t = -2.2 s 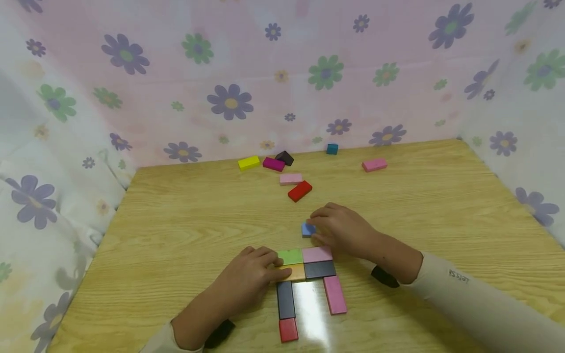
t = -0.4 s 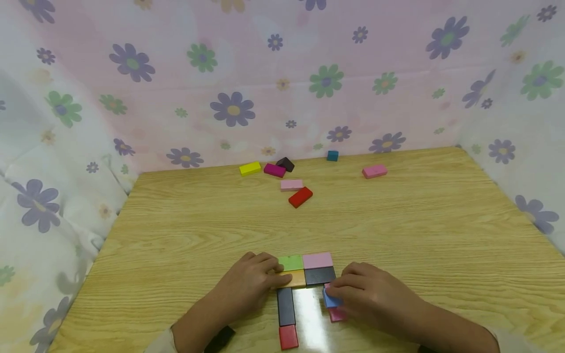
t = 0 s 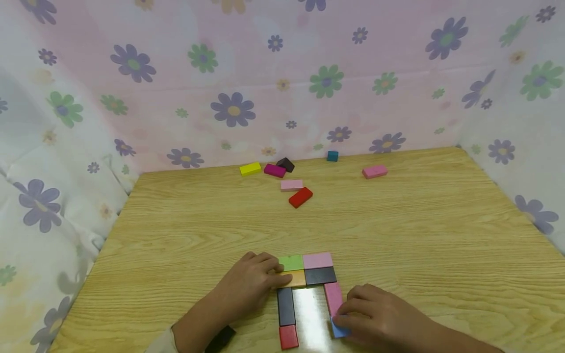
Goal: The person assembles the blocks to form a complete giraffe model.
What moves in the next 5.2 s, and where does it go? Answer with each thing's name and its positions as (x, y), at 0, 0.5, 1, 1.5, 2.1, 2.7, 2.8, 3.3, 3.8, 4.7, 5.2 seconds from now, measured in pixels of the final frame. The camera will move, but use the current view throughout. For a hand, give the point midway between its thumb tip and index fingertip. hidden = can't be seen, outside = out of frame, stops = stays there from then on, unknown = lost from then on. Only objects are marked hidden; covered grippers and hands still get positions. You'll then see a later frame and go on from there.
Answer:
pink rectangular block: (374, 172) (374, 172) (374, 172) (374, 172) (369, 173) (369, 173) (369, 173) (363, 180) (343, 217) (339, 251) (338, 251)
right hand: (343, 332) (347, 337) (342, 336) (346, 217) (372, 176) (372, 177) (372, 177) (367, 181) (349, 222) (346, 259) (340, 237)

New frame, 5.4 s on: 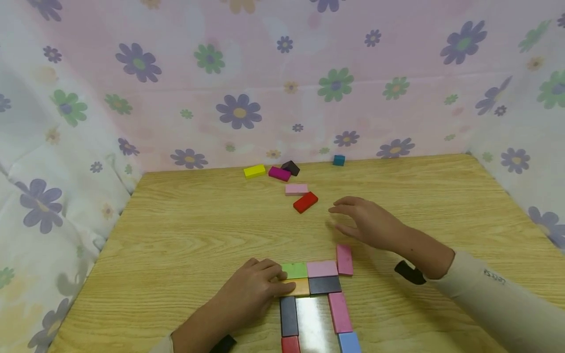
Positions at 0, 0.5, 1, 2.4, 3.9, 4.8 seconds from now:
red rectangular block: (305, 202) (305, 202) (304, 204) (318, 203) (343, 230) (344, 231)
right hand: (339, 222) (318, 205) (310, 206) (322, 206) (348, 234) (317, 195)

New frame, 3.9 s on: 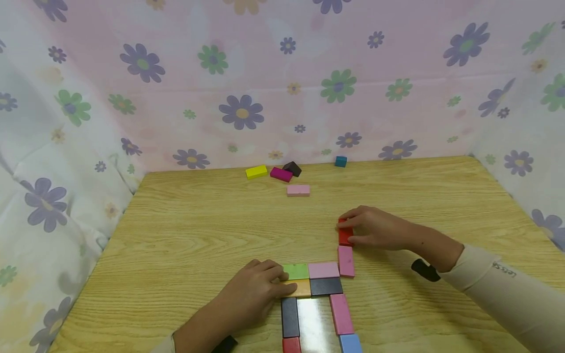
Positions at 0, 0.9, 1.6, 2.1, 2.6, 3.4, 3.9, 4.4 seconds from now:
pale pink rectangular block: (298, 190) (298, 190) (296, 190) (303, 188) (340, 191) (345, 205) stops
right hand: (350, 235) (319, 196) (305, 193) (311, 192) (340, 191) (350, 206) (352, 210) (353, 215)

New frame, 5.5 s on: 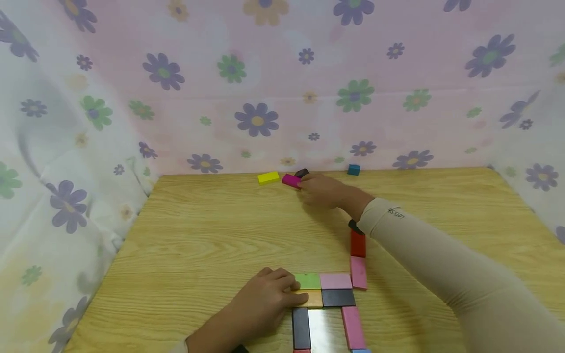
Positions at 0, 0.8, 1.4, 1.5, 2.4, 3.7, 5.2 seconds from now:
magenta rectangular block: (292, 180) (295, 183) (304, 192) (307, 193) (355, 184) (358, 197) (358, 197)
right hand: (306, 193) (305, 197) (312, 198) (312, 194) (360, 186) (363, 184) (368, 174)

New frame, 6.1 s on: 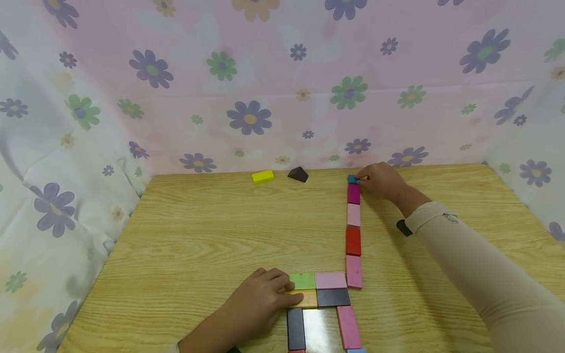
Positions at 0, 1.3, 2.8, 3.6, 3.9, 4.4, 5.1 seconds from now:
dark brown triangular block: (298, 175) (298, 175) (301, 174) (359, 169) (371, 172) (372, 180) (372, 181)
right hand: (363, 181) (316, 171) (306, 174) (365, 164) (377, 167) stops

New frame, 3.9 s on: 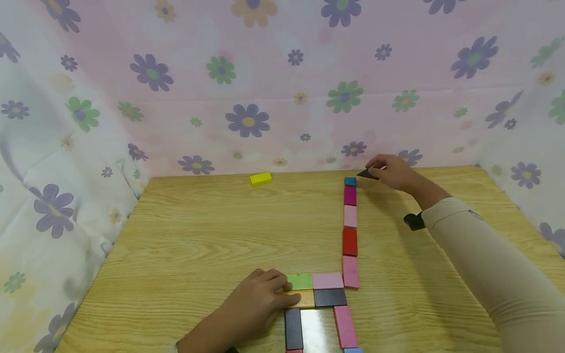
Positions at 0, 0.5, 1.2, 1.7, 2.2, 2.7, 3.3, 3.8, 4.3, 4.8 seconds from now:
yellow rectangular block: (260, 178) (260, 178) (260, 178) (260, 178) (260, 178) (260, 178) (260, 178) (266, 177) (266, 177) (259, 191)
left hand: (298, 304) (297, 304) (297, 303) (299, 305) (298, 304) (298, 301) (286, 225) (271, 185) (270, 182) (265, 197)
right hand: (373, 169) (374, 175) (373, 172) (365, 200) (341, 287) (337, 312) stops

